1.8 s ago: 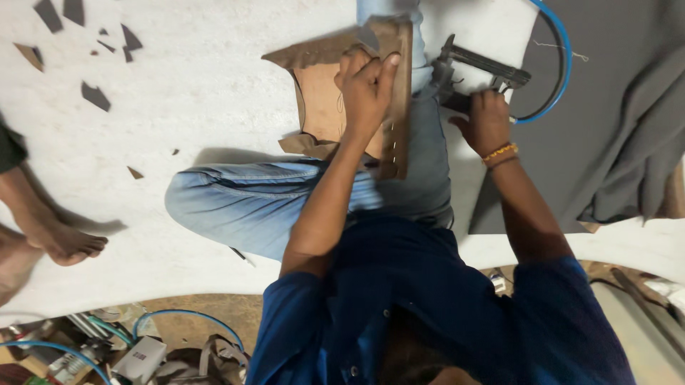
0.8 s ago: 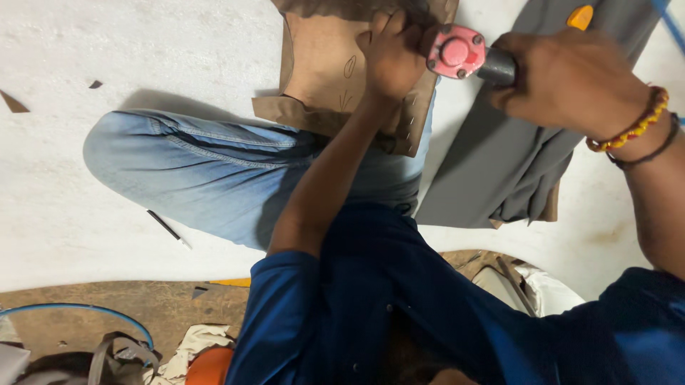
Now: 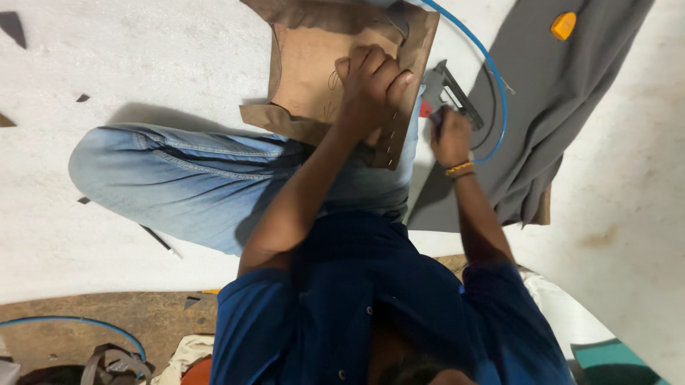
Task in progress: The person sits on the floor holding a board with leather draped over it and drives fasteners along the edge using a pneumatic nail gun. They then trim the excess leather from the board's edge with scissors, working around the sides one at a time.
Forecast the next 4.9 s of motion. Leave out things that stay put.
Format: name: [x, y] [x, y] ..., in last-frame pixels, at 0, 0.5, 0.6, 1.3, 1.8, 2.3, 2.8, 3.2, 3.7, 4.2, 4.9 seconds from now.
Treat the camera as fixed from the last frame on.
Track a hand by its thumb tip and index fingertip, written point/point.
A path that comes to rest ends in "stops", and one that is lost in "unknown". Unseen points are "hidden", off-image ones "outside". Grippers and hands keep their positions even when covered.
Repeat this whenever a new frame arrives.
board covered in brown leather: [340, 75] [344, 74] [343, 74] [334, 73] [330, 77] [334, 73] [346, 65] [340, 63] [312, 50] [297, 68] [320, 133]
grey and red pneumatic nail gun: [446, 98] [455, 105] [455, 105] [484, 103] [441, 83] [500, 95] [442, 113] [443, 108] stops
left hand: [410, 74]/[401, 69] [401, 70]/[397, 65] [402, 69]/[397, 67] [405, 64]/[395, 62] [406, 62]/[400, 58] [390, 53]/[380, 49] [303, 102]/[293, 78] [275, 48]/[261, 49] [250, 136]/[212, 32] [311, 75]/outside [325, 124]/[322, 88]
right hand: [431, 125]/[443, 99] [392, 106]/[408, 71] [400, 114]/[411, 80] [478, 124]/[485, 115] [463, 122]/[465, 89] [486, 117]/[506, 88] [447, 88]/[454, 83] [387, 82]/[405, 47] [366, 24]/[366, 17] [321, 33]/[305, 41] [351, 99]/[340, 86]

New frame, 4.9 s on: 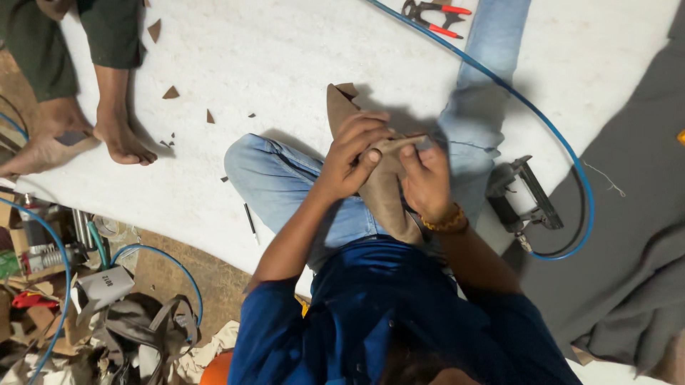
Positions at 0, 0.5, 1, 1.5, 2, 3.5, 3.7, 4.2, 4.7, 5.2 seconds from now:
board covered in brown leather: [377, 166] [366, 163] [359, 158] [352, 154] [357, 136] [402, 125] [413, 124] [413, 135] [410, 130] [395, 119]
left hand: [379, 155]/[384, 132] [376, 167]/[379, 153] [370, 157]/[380, 154] [339, 138]/[352, 130] [358, 149]/[363, 80] [390, 145]/[437, 83] [398, 140]/[448, 93] [392, 142]/[451, 107] [396, 131]/[439, 115] [379, 107]/[415, 76]
right hand: [409, 148]/[404, 139] [421, 160]/[421, 150] [413, 147]/[414, 153] [373, 118]/[366, 140] [405, 93]/[383, 99] [417, 128]/[421, 138] [423, 130]/[425, 137] [424, 135]/[425, 142] [422, 124]/[415, 134] [479, 202]/[502, 209]

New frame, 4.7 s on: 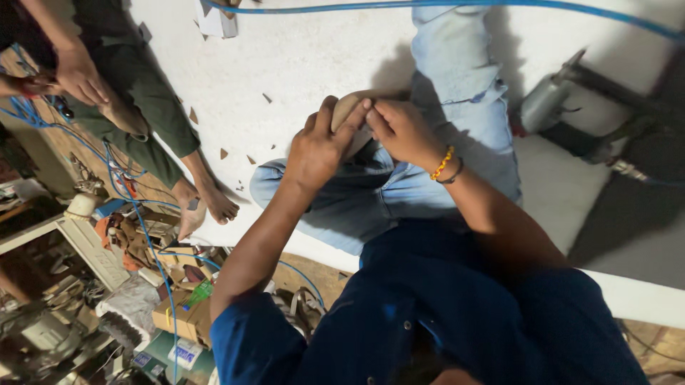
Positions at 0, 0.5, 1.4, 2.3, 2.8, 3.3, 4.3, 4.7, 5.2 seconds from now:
board covered in brown leather: [355, 126] [338, 123] [331, 126] [334, 121] [321, 131] [348, 138] [374, 138] [350, 142] [355, 140]
grey and red pneumatic nail gun: [591, 115] [585, 105] [376, 118] [432, 95] [611, 72] [595, 81] stops
left hand: [345, 133]/[368, 102] [322, 116]/[327, 77] [326, 115]/[332, 86] [321, 119]/[331, 80] [311, 155]/[294, 87] [344, 168]/[321, 107] [360, 127]/[348, 86] [327, 86]/[333, 44] [328, 77]/[348, 44]
right hand: [366, 113]/[370, 123] [527, 137]/[563, 135] [373, 145]/[374, 132] [425, 139]/[445, 86] [582, 109]/[592, 109] [379, 111]/[373, 103] [398, 69]/[380, 76] [367, 72]/[359, 80] [365, 74]/[356, 77]

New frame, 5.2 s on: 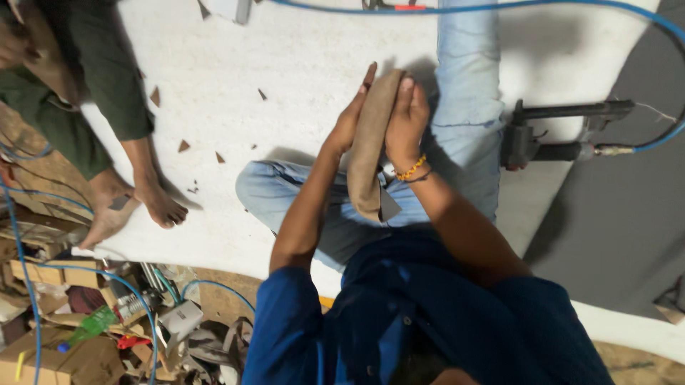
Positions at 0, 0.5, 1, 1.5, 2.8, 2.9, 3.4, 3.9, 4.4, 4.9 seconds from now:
board covered in brown leather: [374, 144] [366, 136] [363, 124] [364, 122] [350, 120] [350, 121] [301, 136] [309, 136] [316, 136] [299, 141]
grey and red pneumatic nail gun: [554, 134] [554, 134] [554, 134] [561, 132] [393, 85] [391, 80] [384, 43] [365, 60] stops
left hand: [365, 79]/[380, 58] [367, 117]/[370, 72] [341, 122]/[355, 73] [352, 122]/[357, 71] [337, 120]/[341, 87] [334, 121]/[340, 82] [285, 135]/[259, 90] [328, 142]/[271, 107] [287, 100]/[304, 89] [285, 119]/[259, 86]
right hand: [408, 82]/[392, 85] [382, 86]/[370, 82] [471, 108]/[466, 114] [536, 158]/[554, 150] [407, 110]/[416, 101] [402, 102]/[412, 91] [394, 64]/[386, 60] [323, 85]/[324, 96] [301, 83]/[297, 95] [298, 92]/[292, 102]

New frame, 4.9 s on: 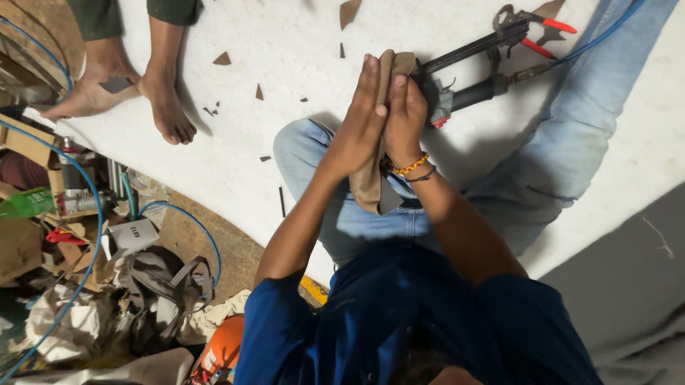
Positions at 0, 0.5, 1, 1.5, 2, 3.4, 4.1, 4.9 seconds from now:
board covered in brown leather: [379, 130] [374, 122] [380, 123] [373, 128] [374, 124] [370, 117] [373, 126] [368, 126]
grey and red pneumatic nail gun: [462, 77] [462, 77] [467, 78] [419, 99] [466, 70] [467, 90] [444, 85] [407, 99]
left hand: [385, 106]/[376, 58] [359, 135]/[366, 81] [369, 145]/[365, 79] [360, 148]/[356, 93] [373, 149]/[361, 88] [371, 158]/[365, 103] [356, 161]/[360, 102] [350, 164]/[351, 114]
right hand: [400, 79]/[383, 84] [395, 83]/[390, 91] [450, 109]/[457, 95] [422, 122]/[423, 108] [449, 95]/[457, 80] [366, 117]/[361, 129] [441, 114]/[454, 88] [419, 121]/[423, 94]

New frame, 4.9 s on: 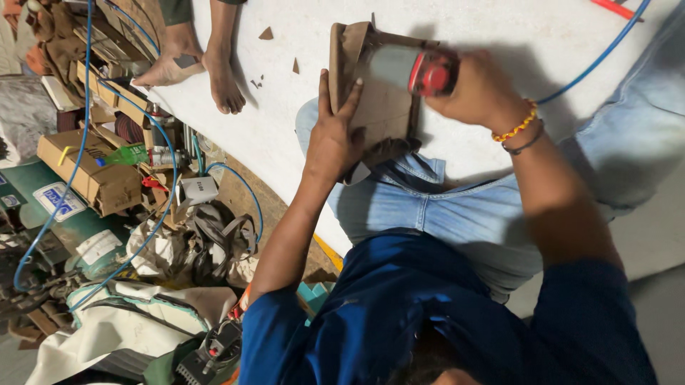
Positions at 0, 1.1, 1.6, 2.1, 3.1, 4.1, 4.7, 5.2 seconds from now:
board covered in brown leather: [375, 98] [399, 92] [401, 108] [381, 101] [354, 89] [368, 69] [368, 67] [370, 61]
grey and red pneumatic nail gun: [412, 70] [480, 60] [480, 60] [480, 60] [480, 60] [462, 94] [390, 147] [403, 133]
left hand: [355, 137]/[357, 85] [407, 156]/[366, 112] [409, 163]/[382, 126] [385, 164]/[359, 114] [344, 146]/[332, 114] [352, 115]/[330, 90] stops
right hand: [427, 94]/[434, 64] [432, 186]/[436, 185] [430, 183]/[430, 198] [396, 175]/[413, 192] [350, 149]/[342, 142] [454, 123]/[468, 89] [404, 164]/[396, 137] [416, 152]/[417, 125]

